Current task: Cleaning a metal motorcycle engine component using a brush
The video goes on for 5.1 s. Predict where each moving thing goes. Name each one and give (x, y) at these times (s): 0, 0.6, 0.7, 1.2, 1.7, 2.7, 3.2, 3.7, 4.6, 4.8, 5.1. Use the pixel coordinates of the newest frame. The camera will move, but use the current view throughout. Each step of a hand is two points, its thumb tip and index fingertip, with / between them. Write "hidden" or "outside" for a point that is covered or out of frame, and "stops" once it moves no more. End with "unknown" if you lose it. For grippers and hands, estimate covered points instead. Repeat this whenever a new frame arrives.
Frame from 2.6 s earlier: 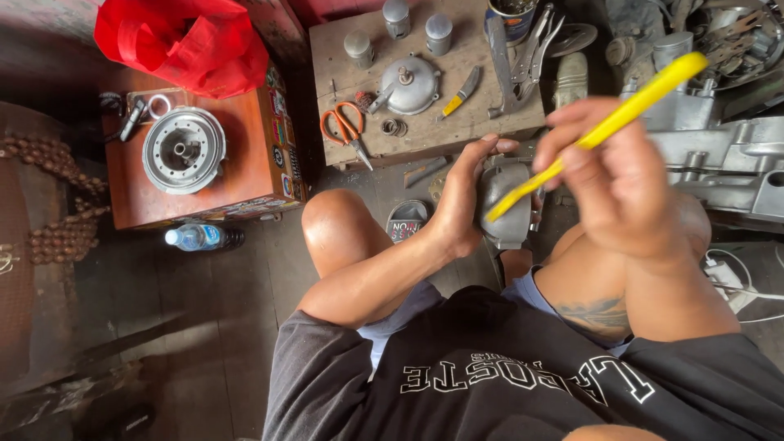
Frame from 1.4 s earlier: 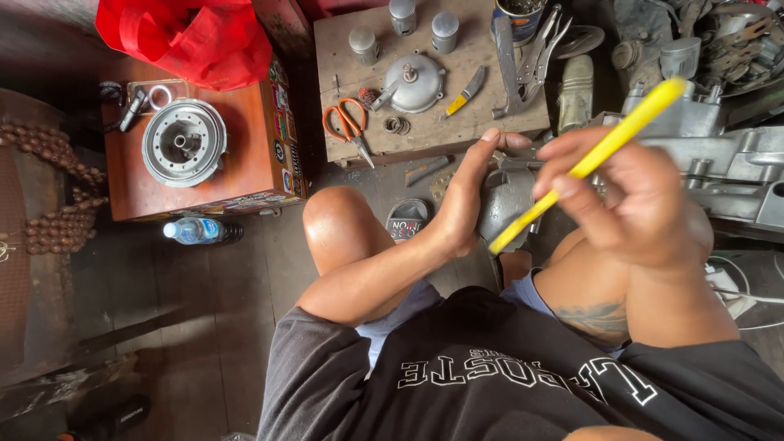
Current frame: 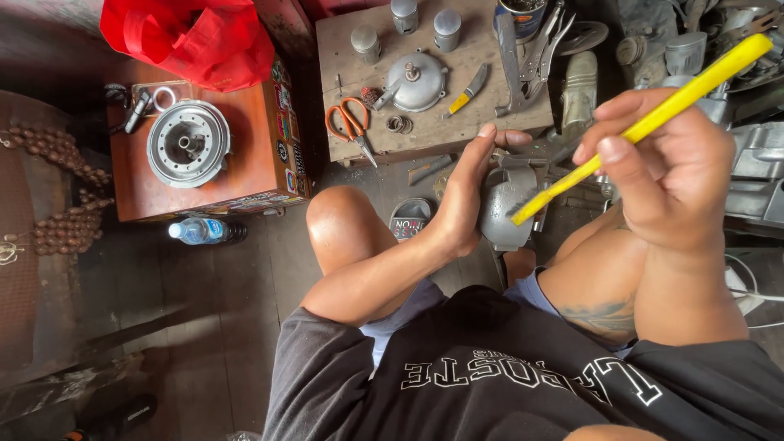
yellow-handled brush: (639, 130) (633, 132) (593, 155) (605, 149) (592, 157) (618, 149) (575, 152) (636, 117) (637, 122) (575, 157) (568, 164)
gray domed metal engine cover: (508, 206) (506, 202) (506, 202) (507, 199) (504, 197) (495, 185) (497, 192) (497, 196) (498, 193) stops
left hand: (488, 126)/(527, 146) (487, 121)/(525, 145) (486, 122)/(524, 144) (486, 122)/(523, 143) (487, 123)/(517, 139) (470, 113)/(505, 128) (477, 118)/(510, 140) (478, 122)/(510, 143) (480, 118)/(517, 141) (480, 119)/(515, 143) (486, 120)/(520, 145)
right hand: (589, 149)/(585, 125) (586, 155)/(578, 126) (567, 171)/(558, 143) (568, 170)/(560, 147) (566, 169)/(557, 151) (570, 166)/(574, 141) (557, 160)/(552, 137) (584, 135)/(584, 114) (588, 138)/(587, 117) (553, 165)/(547, 144) (546, 173)/(539, 151)

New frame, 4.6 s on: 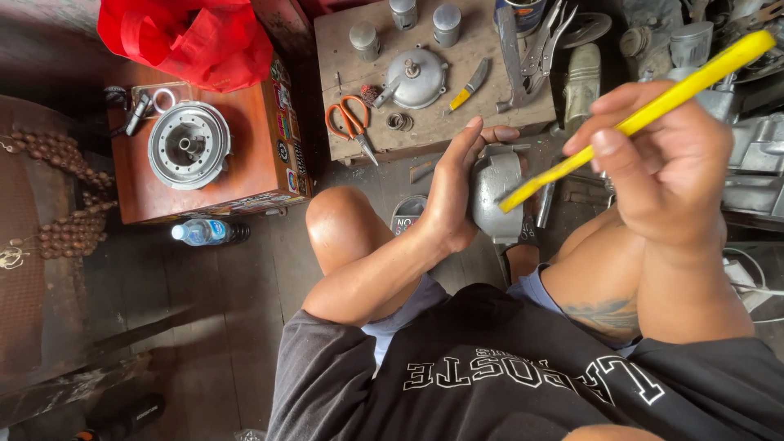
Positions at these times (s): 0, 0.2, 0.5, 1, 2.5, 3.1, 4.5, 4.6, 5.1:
yellow-handled brush: (637, 121) (574, 158) (567, 164) (593, 142) (618, 143) (615, 137) (601, 160) (659, 134) (633, 141)
gray domed metal engine cover: (497, 194) (498, 193) (502, 196) (502, 195) (500, 189) (498, 187) (501, 170) (507, 168) (501, 152)
left hand: (478, 118)/(515, 140) (478, 119)/(514, 142) (484, 120)/(519, 145) (485, 121)/(521, 145) (472, 118)/(506, 137) (472, 116)/(506, 135) (469, 110)/(498, 126) stops
right hand: (587, 138)/(586, 116) (552, 166)/(546, 144) (544, 174)/(537, 152) (558, 159)/(552, 135) (562, 167)/(562, 148) (566, 160)/(563, 139) (564, 168)/(563, 151) (594, 144)/(599, 129) (586, 140)/(591, 129)

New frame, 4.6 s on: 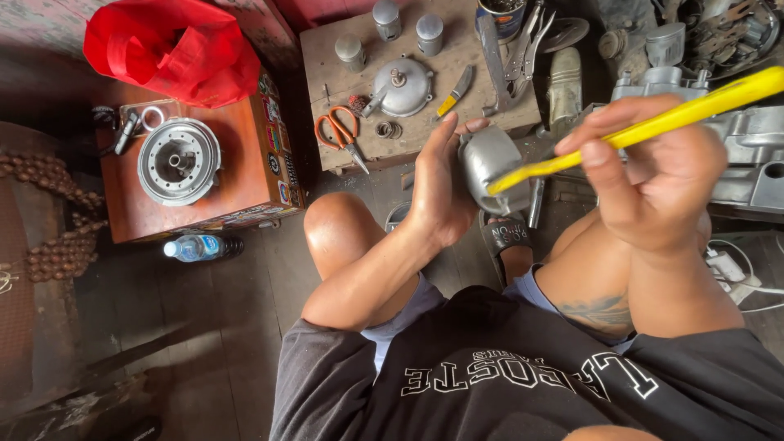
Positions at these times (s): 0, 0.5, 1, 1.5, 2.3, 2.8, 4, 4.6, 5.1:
yellow-handled brush: (636, 132) (612, 140) (627, 133) (618, 130) (604, 138) (617, 121) (618, 135) (620, 132) (609, 140)
gray domed metal engine cover: (495, 170) (488, 155) (495, 139) (494, 137) (496, 142) (496, 183) (502, 188) stops
left hand: (453, 115)/(484, 127) (465, 112)/(482, 126) (484, 129)/(469, 102) (481, 126)/(468, 101) (481, 131)/(468, 107) (483, 128)/(506, 127) (477, 121)/(527, 150) stops
right hand: (575, 144)/(579, 130) (567, 141)/(571, 130) (607, 117)/(626, 105) (626, 113)/(638, 102) (613, 115)/(626, 104) (635, 110)/(641, 100) (629, 115)/(632, 103) (616, 117)/(625, 95) (577, 145)/(580, 125)

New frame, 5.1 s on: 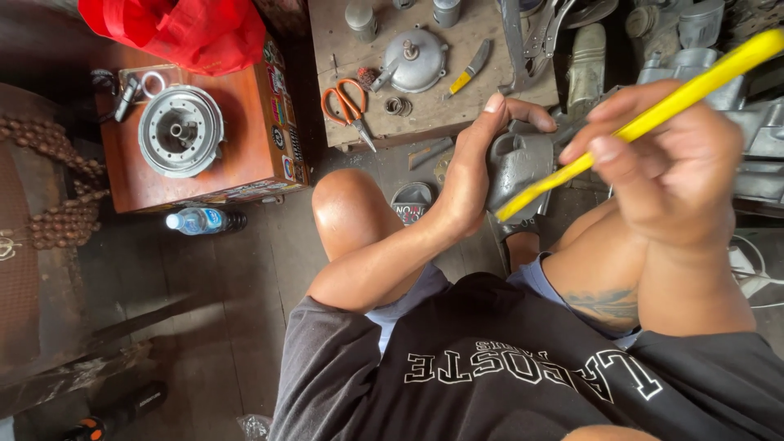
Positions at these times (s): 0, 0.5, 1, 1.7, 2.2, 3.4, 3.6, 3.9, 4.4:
yellow-handled brush: (641, 124) (657, 116) (665, 115) (671, 110) (654, 120) (650, 130) (632, 131) (631, 130) (678, 110)
right hand: (604, 129)/(609, 106) (616, 125)/(620, 110) (626, 117)/(636, 100) (622, 116)/(618, 110) (609, 129)/(611, 111) (607, 134)/(611, 120) (592, 140)/(596, 127) (592, 139)/(596, 125) (626, 119)/(630, 104)

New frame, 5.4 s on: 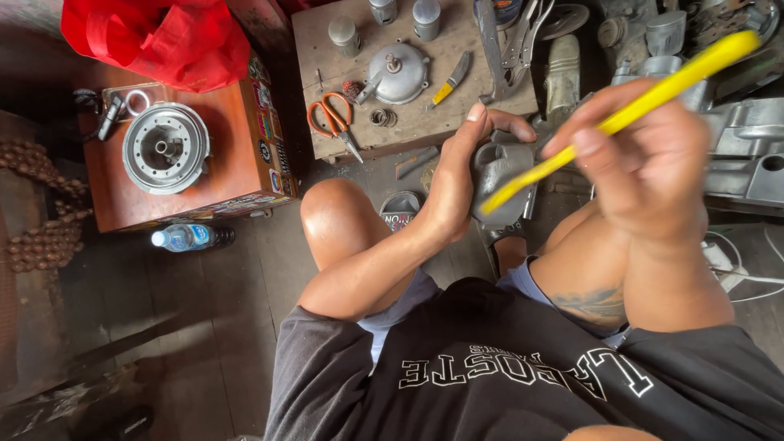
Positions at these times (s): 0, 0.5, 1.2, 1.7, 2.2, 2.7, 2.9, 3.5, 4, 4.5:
yellow-handled brush: (620, 120) (620, 128) (639, 115) (604, 138) (616, 132) (639, 121) (596, 143) (594, 137) (634, 109) (627, 113)
right hand: (564, 138)/(564, 127) (576, 136)/(578, 124) (597, 119)/(606, 104) (568, 145)/(568, 133) (567, 147)/(568, 133) (598, 123)/(606, 112) (562, 146)/(563, 134) (564, 140)/(560, 133) (578, 125)/(575, 117) (582, 120)/(580, 112)

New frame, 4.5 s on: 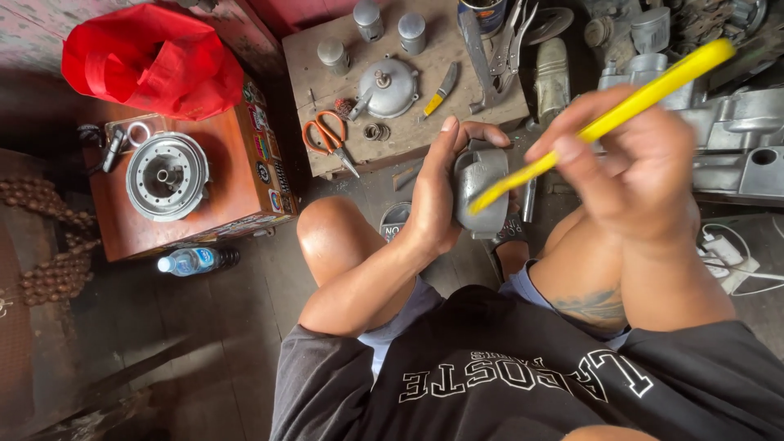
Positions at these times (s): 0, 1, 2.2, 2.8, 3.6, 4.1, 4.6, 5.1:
yellow-handled brush: (601, 126) (618, 106) (609, 104) (597, 116) (619, 108) (616, 113) (615, 118) (595, 148)
gray domed metal engine cover: (481, 190) (487, 190) (483, 185) (480, 183) (499, 197) (502, 197) (498, 196) (498, 190)
left hand: (455, 119)/(503, 147) (457, 118)/(505, 146) (424, 140)/(508, 121) (417, 150)/(502, 118) (458, 204)/(516, 137) (464, 204)/(521, 140) (453, 202)/(516, 141) (451, 197)/(517, 136)
right hand: (558, 135)/(557, 126) (567, 120)/(571, 109) (593, 93)/(601, 88) (606, 96)/(615, 88) (646, 82)/(646, 75) (642, 86)/(645, 76) (653, 87)/(651, 72) (622, 114)/(629, 101)

